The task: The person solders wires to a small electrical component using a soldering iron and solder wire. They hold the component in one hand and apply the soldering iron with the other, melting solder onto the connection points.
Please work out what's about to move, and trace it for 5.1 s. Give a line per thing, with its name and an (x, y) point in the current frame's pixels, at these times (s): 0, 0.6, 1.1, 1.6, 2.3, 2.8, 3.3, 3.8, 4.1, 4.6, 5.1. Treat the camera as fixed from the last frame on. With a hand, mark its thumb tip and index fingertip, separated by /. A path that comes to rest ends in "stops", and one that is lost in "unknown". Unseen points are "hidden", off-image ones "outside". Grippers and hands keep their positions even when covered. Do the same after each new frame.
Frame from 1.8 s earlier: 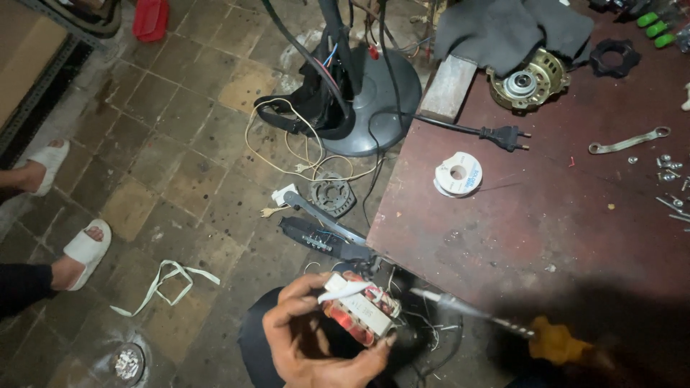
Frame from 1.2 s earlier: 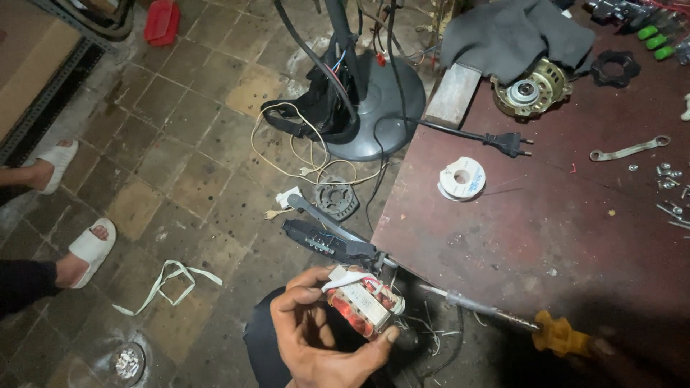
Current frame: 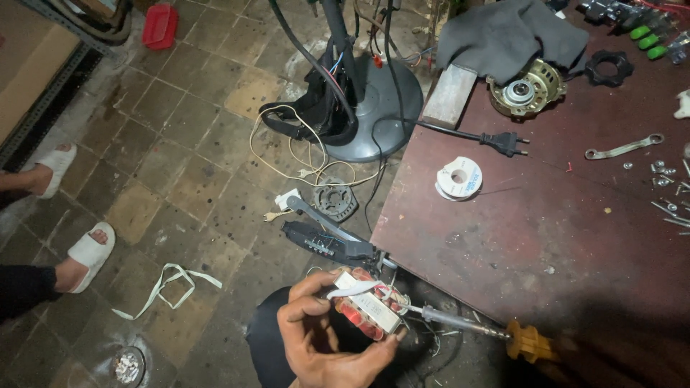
small motor stator with copper windings: (369, 305) (369, 303) (406, 297) (495, 293) (498, 284) stops
yellow-handled soldering iron: hidden hidden (669, 246) (626, 253) (645, 243) outside outside outside outside outside outside
white spool of solder wire: (459, 179) (459, 179) (459, 179) (459, 179) (459, 179) (459, 179) (458, 173) (458, 194) (456, 192) (498, 186) (556, 201)
left hand: (394, 334)/(326, 307) (397, 330)/(324, 304) (445, 328)/(367, 282) (546, 306)/(486, 289) (565, 330)/(487, 284) (484, 212)/(483, 145) (480, 194)/(494, 158) (477, 224)/(489, 189) (476, 216)/(482, 180) (495, 205)/(537, 170) (554, 209)/(582, 188)

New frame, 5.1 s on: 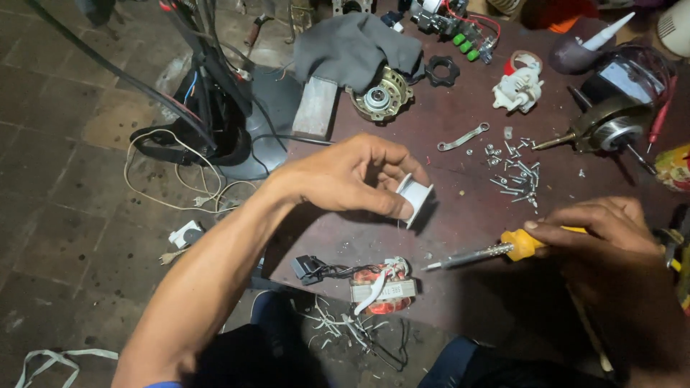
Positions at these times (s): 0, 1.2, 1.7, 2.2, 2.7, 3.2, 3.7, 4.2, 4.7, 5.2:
yellow-handled soldering iron: (516, 246) (497, 246) stops
white spool of solder wire: (414, 200) (422, 206) stops
left hand: (402, 215)/(424, 190) (418, 217)/(422, 206) (420, 218)/(422, 210) (419, 219)/(421, 210) (419, 217)/(418, 210) (420, 218)/(419, 210) (423, 218)/(423, 211) (421, 218)/(412, 212) (424, 218)/(393, 205) (424, 219)/(389, 202)
right hand: (541, 246)/(531, 231) (526, 243)/(512, 231) (527, 245)/(512, 230) (525, 242)/(509, 231) (518, 246)/(506, 230) (524, 239)/(507, 231) (528, 239)/(509, 230) (517, 238)/(508, 230) (524, 237)/(511, 231) (530, 239)/(511, 231)

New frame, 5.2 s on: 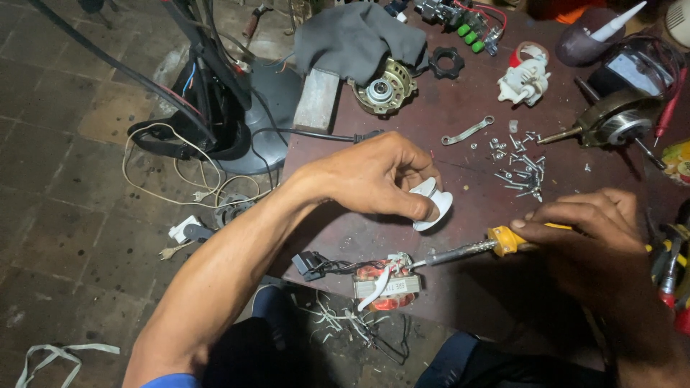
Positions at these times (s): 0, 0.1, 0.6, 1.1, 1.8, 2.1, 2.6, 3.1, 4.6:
left hand: (431, 215)/(395, 198) (431, 215)/(395, 196) (434, 215)/(398, 197) (437, 216)/(401, 198) (435, 217)/(399, 197) (436, 215)/(398, 197) (432, 213)/(409, 204) (433, 214)/(397, 196) (434, 216)/(400, 201)
right hand: (537, 235)/(519, 227) (535, 237)/(519, 226) (533, 234)/(517, 226) (520, 237)/(515, 226) (530, 235)/(516, 226) (535, 236)/(518, 226) (539, 232)/(520, 229) (537, 233)/(521, 229) (534, 239)/(519, 229)

